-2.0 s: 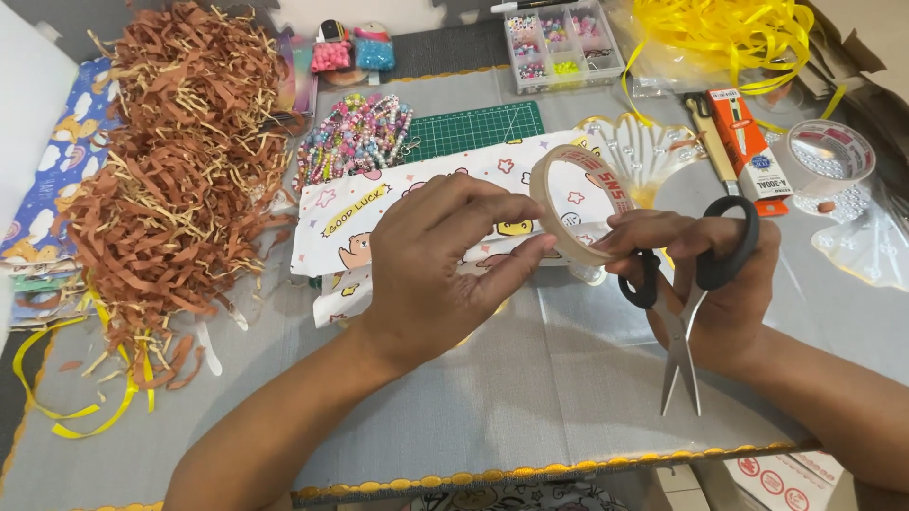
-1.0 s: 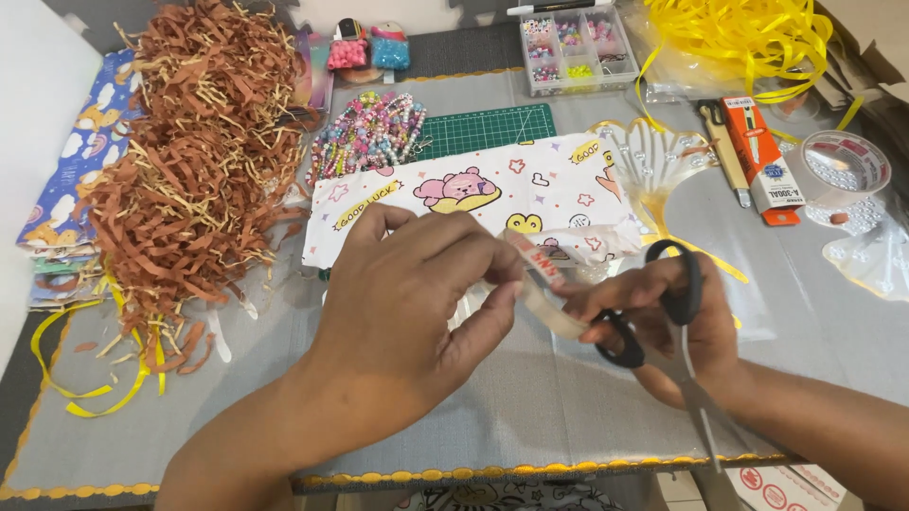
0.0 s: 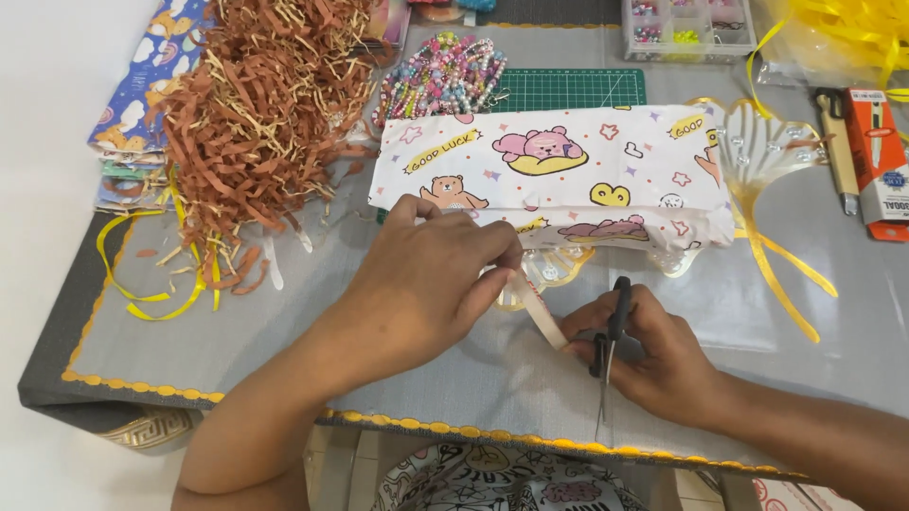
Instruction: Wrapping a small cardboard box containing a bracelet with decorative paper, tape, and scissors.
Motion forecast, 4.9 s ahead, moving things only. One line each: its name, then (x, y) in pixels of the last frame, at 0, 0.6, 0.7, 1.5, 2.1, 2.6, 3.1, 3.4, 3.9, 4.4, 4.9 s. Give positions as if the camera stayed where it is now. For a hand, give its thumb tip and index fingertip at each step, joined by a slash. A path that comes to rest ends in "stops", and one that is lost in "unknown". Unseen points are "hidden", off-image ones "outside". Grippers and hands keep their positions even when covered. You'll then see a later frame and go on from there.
narrow roll of clear tape: (538, 309) (545, 334) (546, 341) (536, 332) (525, 355) (507, 356) (505, 369) stops
black-handled scissors: (608, 355) (587, 358) (600, 364) (589, 392) (634, 352) (620, 328) (600, 320) (590, 319) (584, 322) stops
left hand: (508, 274)/(504, 274) (505, 301)/(503, 308) (513, 307)/(512, 309) (503, 308)/(504, 311) (504, 304)/(500, 315) (499, 310)/(498, 320) (496, 318)/(500, 323) (490, 318)/(497, 322) stops
right hand: (577, 351)/(591, 323) (589, 405)/(607, 320) (605, 409)/(617, 330) (565, 396)/(575, 360) (629, 397)/(664, 319) (637, 357)/(715, 306) (630, 352)/(697, 294) (624, 352)/(692, 300) (618, 358)/(681, 307) (609, 358)/(674, 307) (608, 345)/(674, 310)

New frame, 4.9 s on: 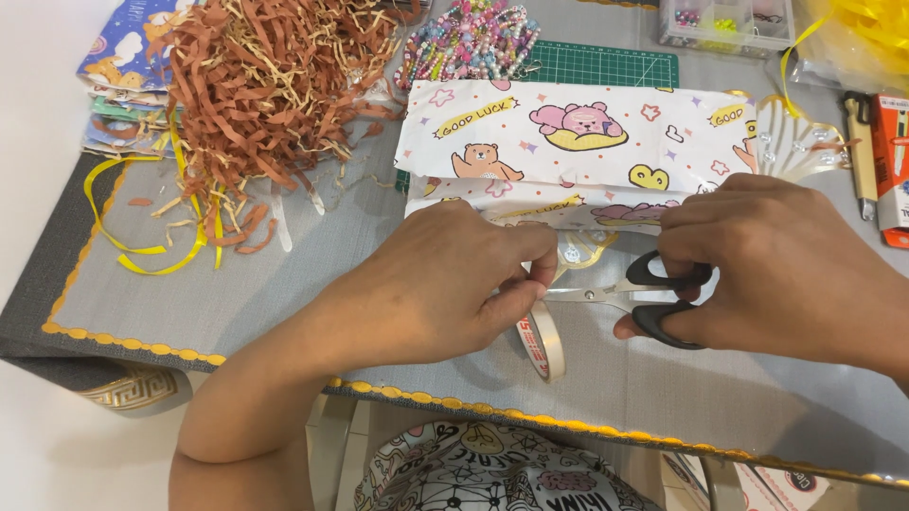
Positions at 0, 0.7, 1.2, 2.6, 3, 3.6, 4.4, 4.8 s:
narrow roll of clear tape: (540, 339) (540, 328) (645, 333) (810, 137) stops
black-handled scissors: (618, 295) (620, 308) (668, 372) (826, 228) stops
small piece of clear tape: hidden (545, 264) (572, 265) (574, 184) (590, 201) (609, 224) hidden hidden
left hand: (529, 284)/(534, 289) (534, 264)/(528, 258) (566, 266)/(553, 263) (568, 185)/(565, 185) (583, 205)/(581, 201) (600, 223)/(594, 227) (553, 230)/(539, 101) (548, 220)/(539, 126)
right hand: (633, 326)/(705, 295) (616, 351)/(634, 283) (687, 403)/(679, 367) (832, 269)/(876, 208) (854, 181)/(868, 175) (615, 229)/(616, 213) (618, 191)/(615, 125) (591, 237)/(614, 132)

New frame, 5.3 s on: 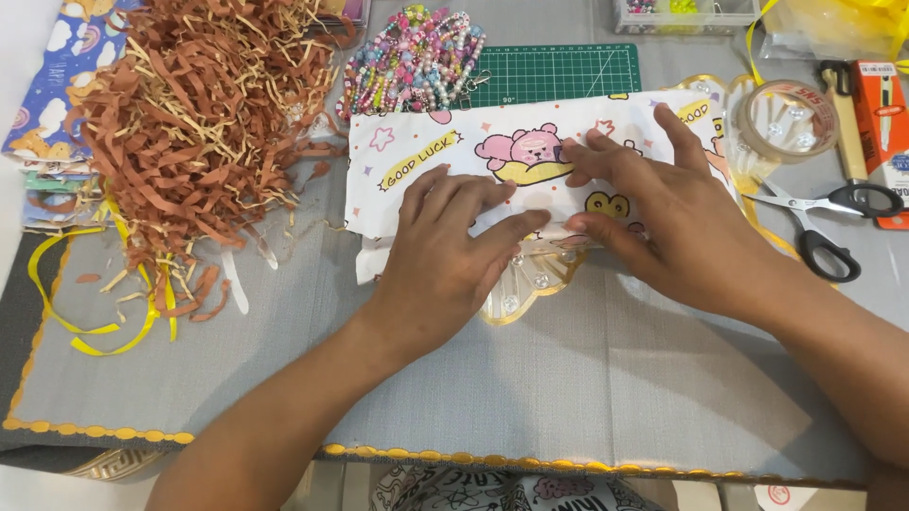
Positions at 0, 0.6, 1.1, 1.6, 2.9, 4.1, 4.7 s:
right hand: (579, 225)/(572, 154) (569, 196)/(581, 207) (561, 201)/(583, 218) (560, 200)/(579, 218) (560, 198)/(582, 216) (562, 200)/(581, 215) (579, 193)/(575, 223)

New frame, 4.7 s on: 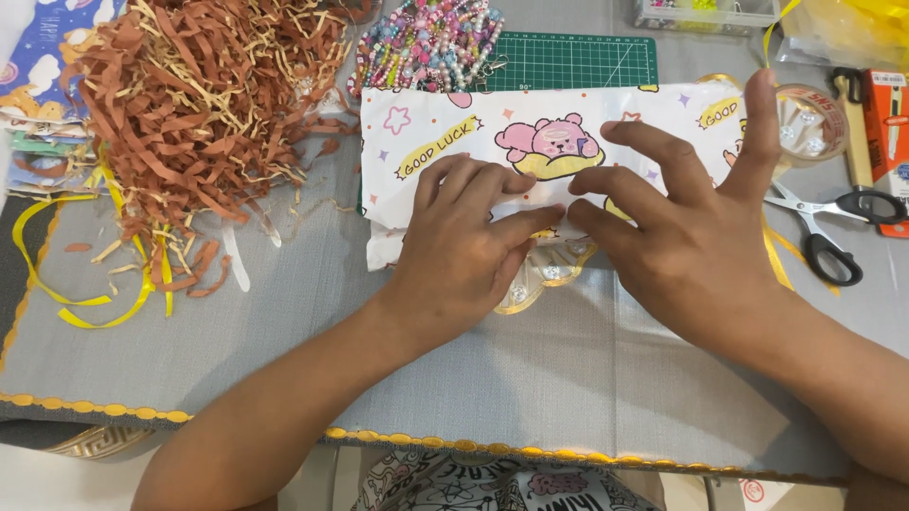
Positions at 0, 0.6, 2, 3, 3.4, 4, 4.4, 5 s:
box wrapped in bear-print paper: (554, 168) (557, 167) (581, 162) (569, 140) (570, 142) (574, 135) (583, 131) (582, 132)
left hand: (527, 230)/(562, 213) (530, 226)/(562, 203) (519, 185)/(496, 127) (542, 211)/(489, 112) (536, 211)/(503, 110) (575, 323)/(544, 218) (569, 291)/(548, 238) (511, 236)/(502, 259)
right hand: (598, 184)/(592, 214) (635, 223)/(564, 218) (632, 182)/(625, 136) (584, 207)/(598, 145) (581, 201)/(600, 145) (588, 197)/(598, 148) (579, 261)/(568, 236) (571, 263)/(549, 228)

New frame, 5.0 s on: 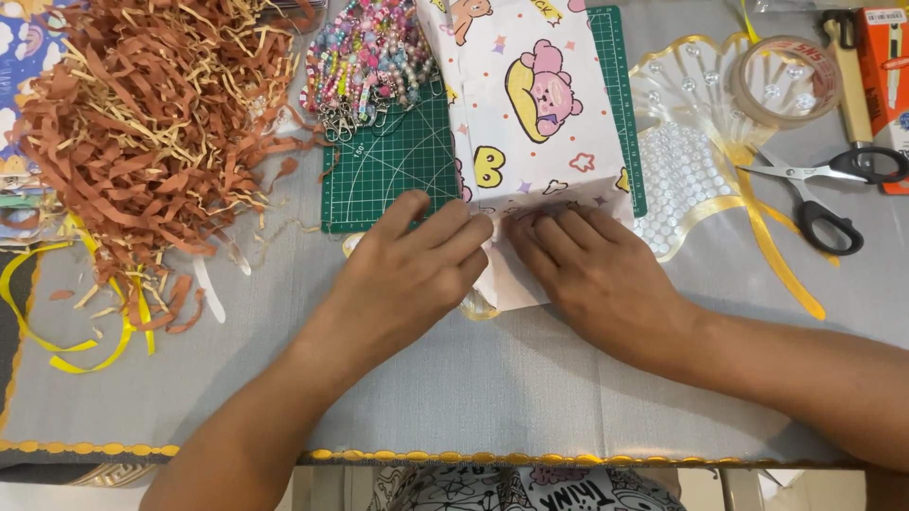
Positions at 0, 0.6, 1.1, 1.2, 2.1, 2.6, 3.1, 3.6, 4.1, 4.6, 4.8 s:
left hand: (467, 240)/(462, 263) (474, 250)/(465, 263) (464, 231)/(452, 275) (471, 231)/(467, 258) (456, 213)/(462, 230) (479, 206)/(477, 173) (491, 214)/(443, 118) (511, 224)/(512, 154) (506, 232)/(502, 153) (497, 263)/(456, 119) (493, 251)/(444, 111)
right hand: (541, 257)/(514, 223) (536, 254)/(517, 227) (530, 261)/(500, 223) (533, 267)/(501, 232) (531, 273)/(494, 236) (526, 274)/(492, 240) (542, 274)/(497, 254) (580, 280)/(503, 260) (533, 197)/(538, 142) (523, 218)/(545, 147) (515, 203)/(545, 147)

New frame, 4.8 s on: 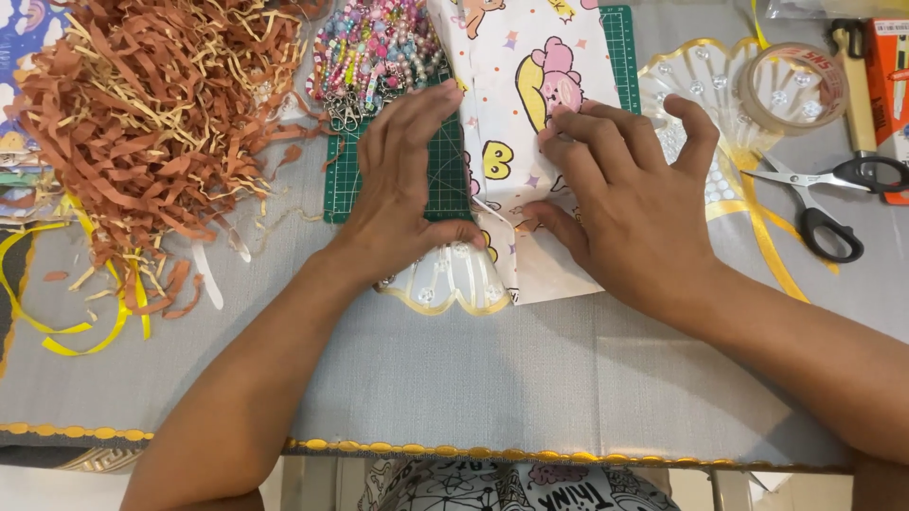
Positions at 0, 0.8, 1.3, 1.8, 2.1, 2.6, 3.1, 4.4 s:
left hand: (495, 247)/(452, 103) (525, 230)/(444, 104) (506, 229)/(543, 205) (505, 223)/(513, 242) (517, 227)/(518, 249) (531, 196)/(532, 196) (538, 206)/(456, 121) (498, 209)/(435, 131)
right hand: (520, 199)/(552, 143) (540, 186)/(556, 151) (559, 195)/(548, 145) (543, 202)/(546, 145) (529, 182)/(556, 151) (535, 193)/(550, 155) (491, 200)/(552, 151) (499, 184)/(548, 154)

